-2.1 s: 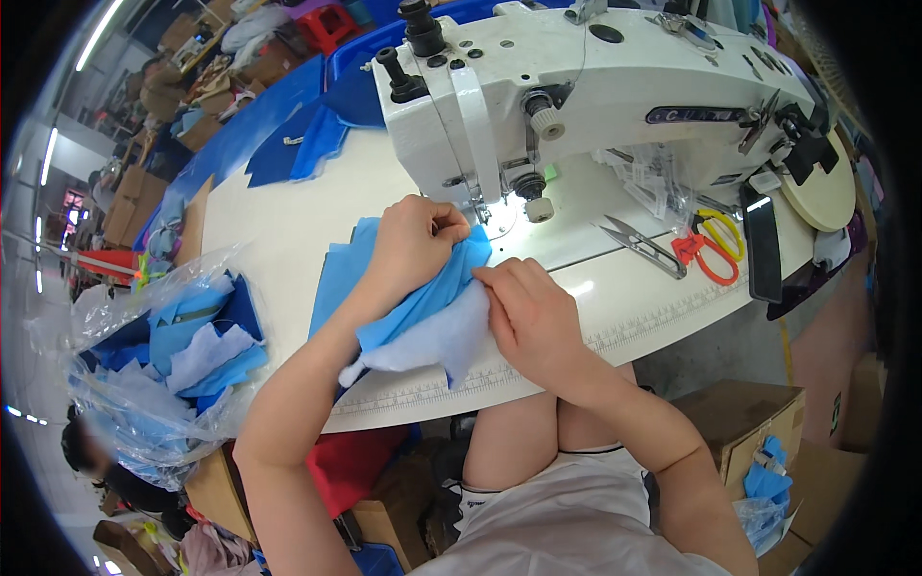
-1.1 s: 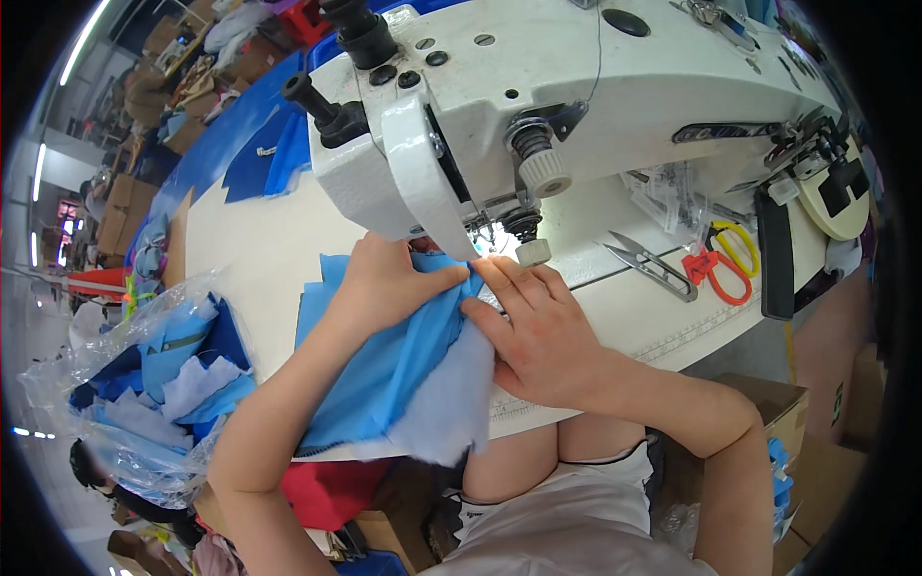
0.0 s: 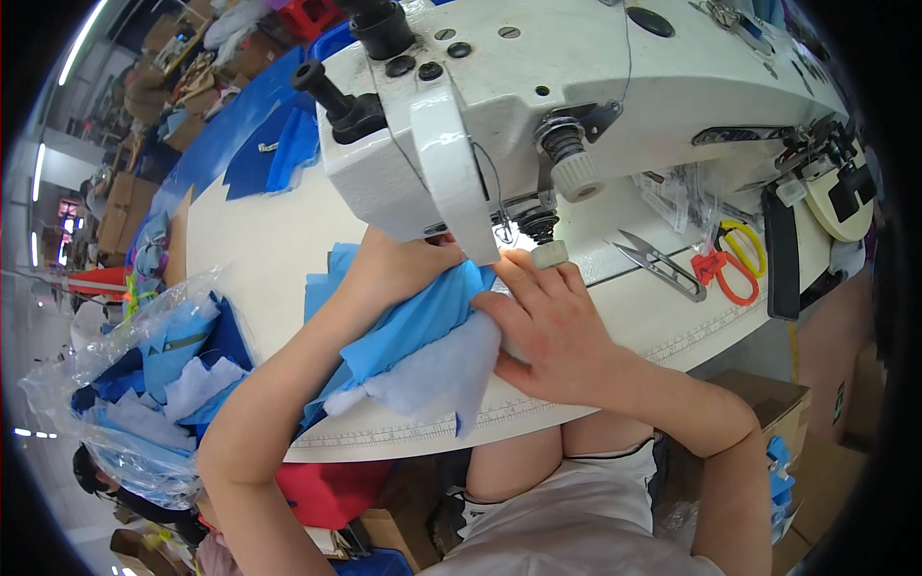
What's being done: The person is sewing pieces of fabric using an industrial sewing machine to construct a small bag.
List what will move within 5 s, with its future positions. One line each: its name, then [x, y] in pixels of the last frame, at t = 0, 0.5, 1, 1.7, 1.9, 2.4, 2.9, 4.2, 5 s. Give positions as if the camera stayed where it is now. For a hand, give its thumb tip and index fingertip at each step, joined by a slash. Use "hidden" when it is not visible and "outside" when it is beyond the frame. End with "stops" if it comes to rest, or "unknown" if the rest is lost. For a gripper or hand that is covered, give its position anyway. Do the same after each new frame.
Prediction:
blue fabric bag piece with mesh and white padding: [409, 338] [413, 328] [414, 330] [412, 324] [411, 320] [406, 309] [400, 298] [381, 285] [379, 349]
left hand: [466, 251]/[458, 225] [465, 245]/[460, 217] [465, 243]/[463, 216] [464, 242]/[458, 209] [465, 242]/[459, 209] [465, 243]/[462, 201] [453, 220]/[453, 176] [420, 195]/[415, 159] [405, 409]/[352, 334]
right hand: [500, 350]/[485, 299] [502, 352]/[486, 292] [503, 355]/[489, 288] [502, 353]/[486, 284] [502, 353]/[485, 282] [499, 353]/[492, 279] [495, 350]/[490, 271] [490, 349]/[485, 273] [482, 354]/[451, 329]

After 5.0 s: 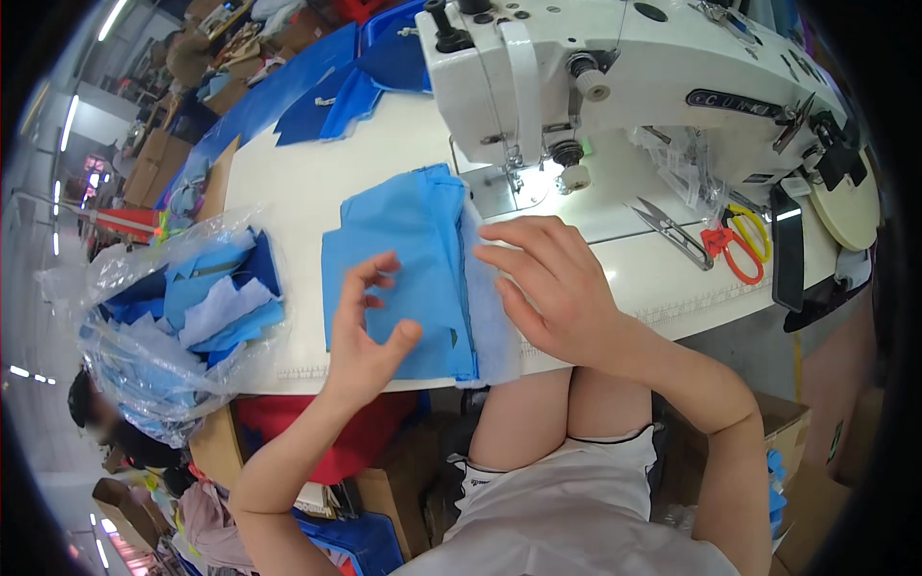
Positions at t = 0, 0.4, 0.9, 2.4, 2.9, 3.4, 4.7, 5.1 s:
blue fabric bag piece with mesh and white padding: [415, 274] [407, 287] [404, 325] [451, 342] [430, 328] [439, 328] [427, 321] [429, 322]
left hand: [432, 331]/[390, 261] [476, 389]/[441, 338] [325, 327]/[339, 325] [490, 242]/[487, 247] [489, 252]/[481, 247] [501, 257]/[485, 255] [504, 218]/[490, 216] [503, 221]/[490, 215]
right hand: [509, 287]/[485, 255] [473, 285]/[464, 284] [440, 280]/[447, 288] [512, 257]/[505, 264] [511, 263]/[512, 262] [522, 248]/[516, 253] [555, 270]/[537, 235] [553, 273]/[532, 236]

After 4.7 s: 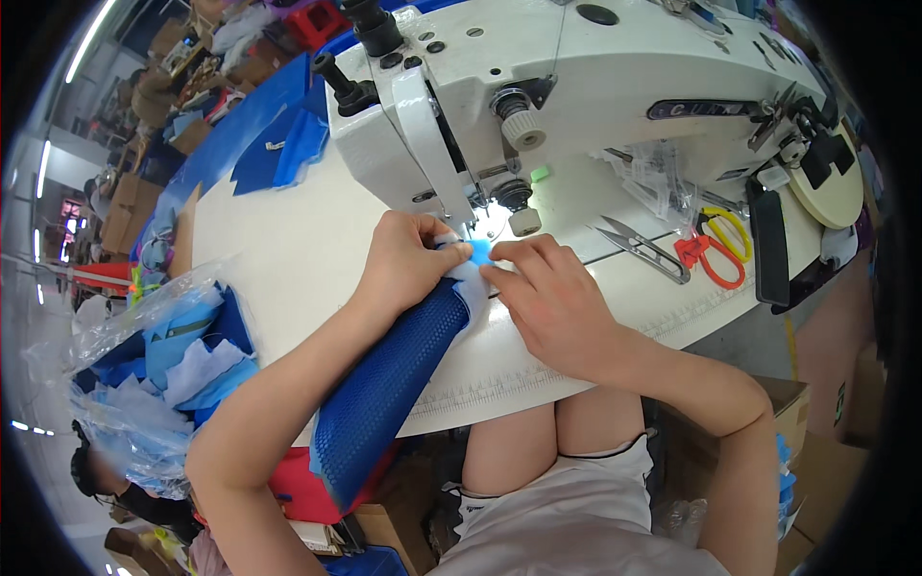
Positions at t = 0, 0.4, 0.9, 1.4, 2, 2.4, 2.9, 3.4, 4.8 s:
blue fabric bag piece with mesh and white padding: [396, 367] [397, 368] [396, 352] [399, 350] [402, 346] [402, 347] [395, 342] [380, 333] [369, 318]
left hand: [464, 251]/[450, 250] [463, 255]/[449, 250] [462, 235]/[451, 213] [460, 235]/[451, 213] [463, 229]/[451, 206] [465, 229]/[450, 211] [451, 227]/[444, 204] [443, 224]/[437, 199] [412, 195]/[405, 167]
right hand: [521, 302]/[498, 269] [519, 305]/[492, 270] [507, 293]/[490, 252] [507, 285]/[492, 247] [514, 298]/[483, 267] [513, 295]/[487, 254] [511, 290]/[486, 252] [510, 291]/[482, 248] [508, 294]/[484, 260]

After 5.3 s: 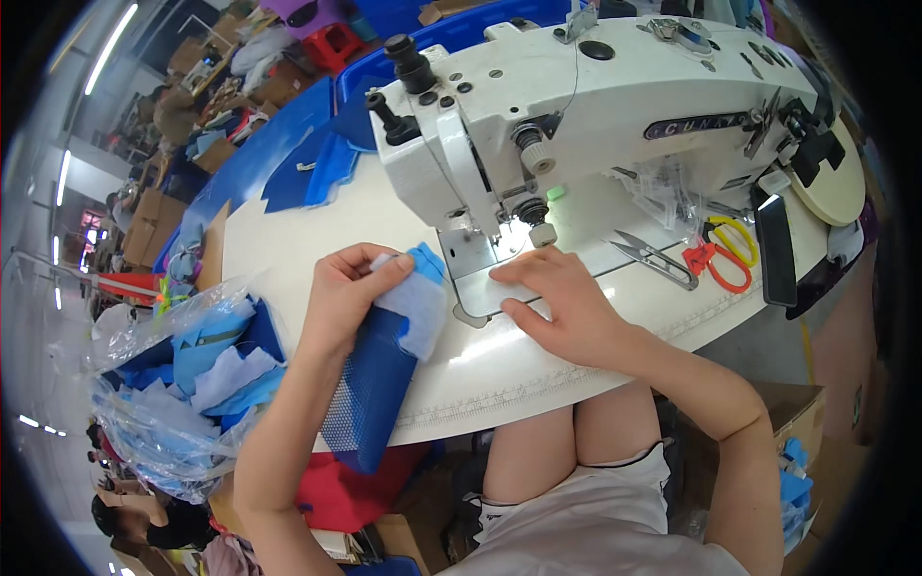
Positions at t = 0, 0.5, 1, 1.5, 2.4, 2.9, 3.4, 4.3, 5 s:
blue fabric bag piece with mesh and white padding: [386, 353] [393, 402] [369, 391] [306, 445] [379, 433] [437, 423] [408, 455] [410, 436] [404, 450]
left hand: [408, 262]/[403, 261] [420, 311]/[417, 307] [367, 299]/[368, 292] [187, 391]/[214, 390] [274, 372]/[262, 325] [354, 384]/[324, 337] [352, 386]/[339, 375] [382, 363]/[387, 352] [434, 344]/[433, 335]
right hand: [516, 306]/[497, 274] [449, 326]/[452, 332] [499, 271]/[486, 291] [417, 417]/[389, 285] [429, 355]/[419, 312] [489, 346]/[486, 348] [480, 394]/[454, 344] [487, 345]/[500, 345] [456, 340]/[462, 387]

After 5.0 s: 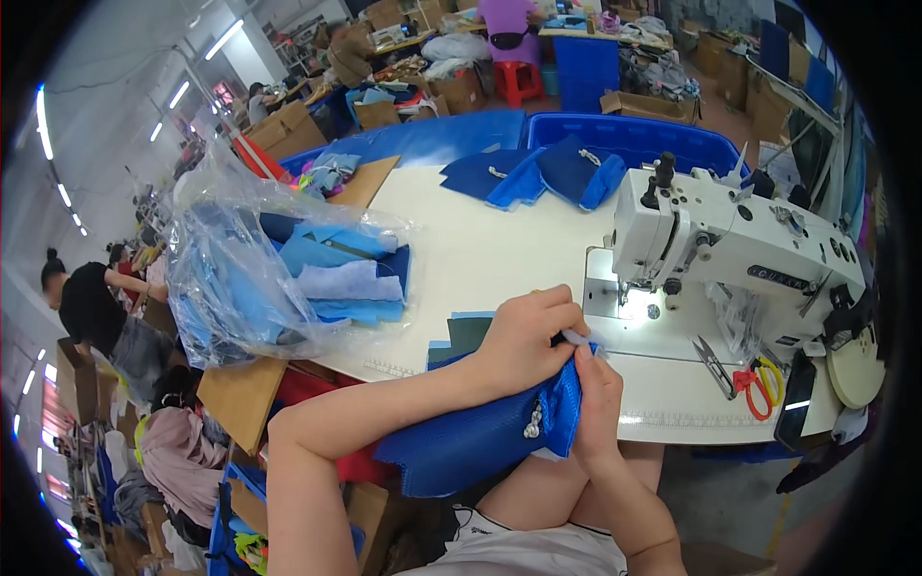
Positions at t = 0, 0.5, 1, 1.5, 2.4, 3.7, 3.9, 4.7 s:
blue fabric bag piece with mesh and white padding: [497, 410] [498, 357] [515, 352] [528, 366] [524, 354] [536, 323] [533, 321] [531, 329]
left hand: [571, 340]/[578, 332] [578, 374]/[597, 338] [569, 327]/[570, 319] [576, 349]/[581, 335] [536, 342]/[547, 334] [581, 372]/[574, 352] [581, 378]/[578, 354] [583, 381]/[588, 359]
right hand: [587, 345]/[570, 381] [594, 342]/[572, 345] [606, 360]/[612, 339] [590, 368]/[603, 350] [582, 370]/[592, 360] [609, 362]/[620, 351] [602, 363]/[606, 359] [606, 365]/[609, 359]

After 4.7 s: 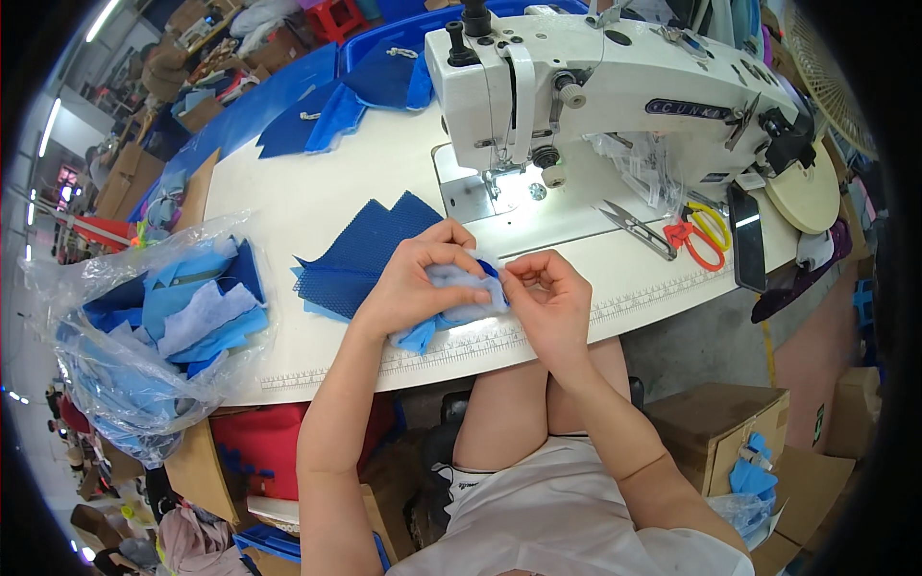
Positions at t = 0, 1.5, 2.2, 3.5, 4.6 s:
left hand: [483, 306]/[478, 278] [479, 272]/[461, 260] [476, 267]/[458, 262] [488, 262]/[479, 251] [488, 274]/[480, 267]

